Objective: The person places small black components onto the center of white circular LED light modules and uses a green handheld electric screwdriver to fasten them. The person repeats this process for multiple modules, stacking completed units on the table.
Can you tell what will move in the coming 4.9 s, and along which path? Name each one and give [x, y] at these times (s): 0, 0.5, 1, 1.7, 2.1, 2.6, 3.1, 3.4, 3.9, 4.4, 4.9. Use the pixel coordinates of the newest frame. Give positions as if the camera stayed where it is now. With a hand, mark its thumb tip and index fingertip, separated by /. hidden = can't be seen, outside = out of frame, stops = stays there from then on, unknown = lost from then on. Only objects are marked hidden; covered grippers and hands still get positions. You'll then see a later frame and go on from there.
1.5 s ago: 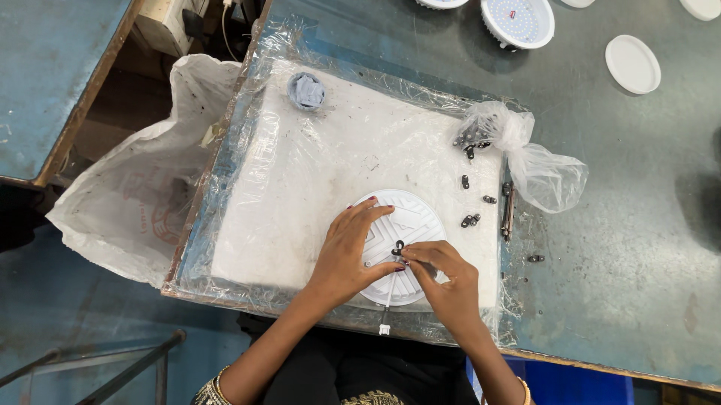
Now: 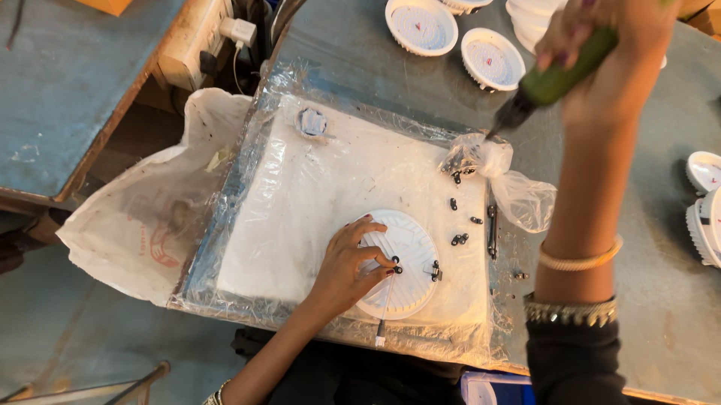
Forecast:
green electric screwdriver: [567, 70] [561, 268] [538, 263] [535, 244] [524, 248] [520, 256] [520, 233] [517, 232] [533, 237] [530, 244] [534, 229]
left hand: [389, 273]/[387, 270] [392, 276]/[393, 271] [392, 277]/[393, 273] [393, 279]/[393, 271] [394, 279]/[394, 273] [374, 258]/[392, 238] [369, 247]/[385, 225] stops
right hand: [642, 6]/[594, 29] [601, 307]/[495, 260] [559, 300]/[480, 250] [563, 286]/[478, 237] [536, 281]/[467, 239] [446, 240]/[463, 233] [437, 236]/[453, 225] [439, 238]/[451, 228] [461, 241]/[474, 235] [460, 246]/[473, 234] [457, 243]/[469, 229]

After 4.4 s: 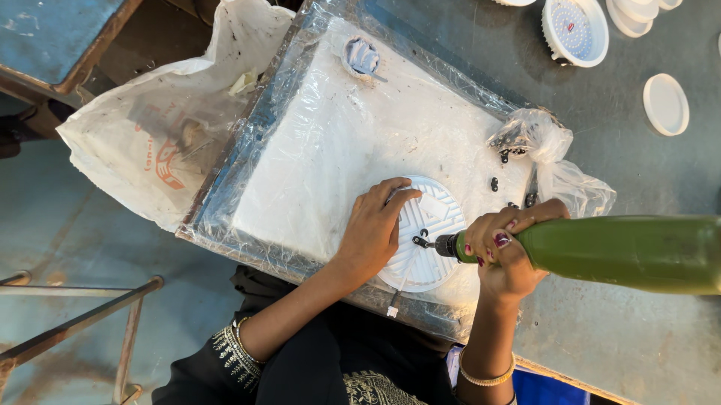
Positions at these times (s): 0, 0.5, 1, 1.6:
green electric screwdriver: [584, 250] [591, 235] outside outside
white round LED module: [415, 233] [413, 233] [412, 234] [449, 197]
left hand: [393, 218]/[416, 194] [393, 217]/[415, 192] [404, 276]/[417, 277] [438, 131]/[448, 136]
right hand: [504, 236]/[523, 227] [502, 233]/[520, 220] [666, 145]/[672, 122] [470, 233]/[474, 186]

